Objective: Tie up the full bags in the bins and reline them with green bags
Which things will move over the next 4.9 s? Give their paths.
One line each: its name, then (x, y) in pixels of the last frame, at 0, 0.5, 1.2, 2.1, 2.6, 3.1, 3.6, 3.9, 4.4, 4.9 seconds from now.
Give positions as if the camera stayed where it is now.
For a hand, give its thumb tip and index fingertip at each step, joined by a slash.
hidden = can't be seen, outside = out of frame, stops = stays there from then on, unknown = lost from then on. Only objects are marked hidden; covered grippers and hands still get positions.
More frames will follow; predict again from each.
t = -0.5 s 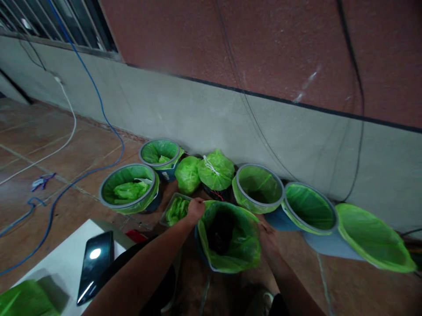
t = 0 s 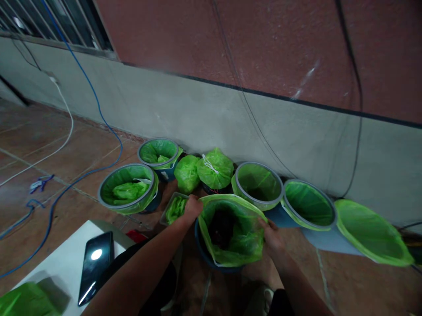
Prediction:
left hand: (200, 204)/(198, 200) (194, 205)/(197, 206) (197, 201)/(199, 202) (187, 199)/(189, 198) (222, 232)/(225, 224) (223, 226)/(222, 228) (239, 207)/(241, 211) (244, 194)/(246, 197) (245, 200)/(251, 196) unknown

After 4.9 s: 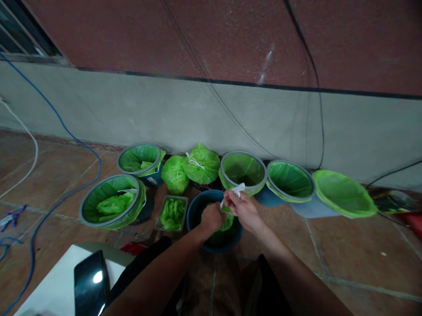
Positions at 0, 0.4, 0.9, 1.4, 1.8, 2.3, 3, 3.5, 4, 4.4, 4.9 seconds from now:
right hand: (228, 191)/(226, 198) (235, 187)/(232, 193) (231, 206)/(233, 201) (229, 199)/(233, 210) (229, 205)/(234, 214) (231, 199)/(226, 197) (230, 205)/(222, 205) (220, 209)/(217, 208) (231, 195)/(230, 197) (225, 200)/(224, 204) (231, 193)/(235, 204)

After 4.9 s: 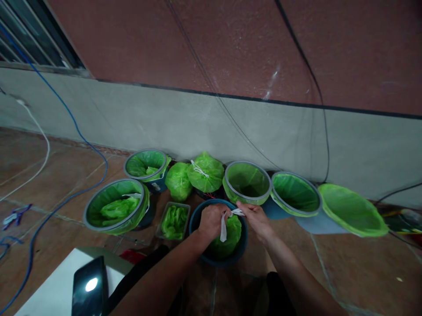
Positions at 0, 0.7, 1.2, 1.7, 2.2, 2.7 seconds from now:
left hand: (230, 214)/(230, 220) (217, 214)/(217, 221) (230, 209)/(229, 216) (234, 218)/(239, 224) (229, 217)/(230, 218) (224, 216)/(227, 214)
right hand: (237, 203)/(240, 215) (241, 206)/(251, 221) (237, 204)/(246, 219) (238, 202)/(230, 208) (233, 216)/(227, 219) (231, 219)/(230, 225)

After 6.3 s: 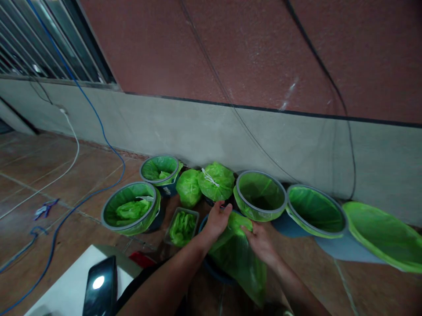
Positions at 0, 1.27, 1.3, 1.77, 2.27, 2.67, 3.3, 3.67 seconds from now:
full green drawstring trash bag: (239, 252) (204, 174) (203, 175) (194, 176) (203, 180) (199, 181) stops
left hand: (229, 205)/(226, 204) (196, 172)/(191, 167) (197, 175)/(192, 169) (198, 183)/(194, 177) (203, 190)/(195, 183) (192, 187)/(190, 184) (176, 223)/(175, 220) (176, 222)/(178, 224)
right hand: (237, 228)/(236, 227) (210, 184)/(209, 186) (210, 184)/(209, 186) (194, 171)/(192, 165) (210, 185)/(211, 182) (206, 185)/(207, 180) (190, 225)/(186, 227) (182, 219)/(182, 222)

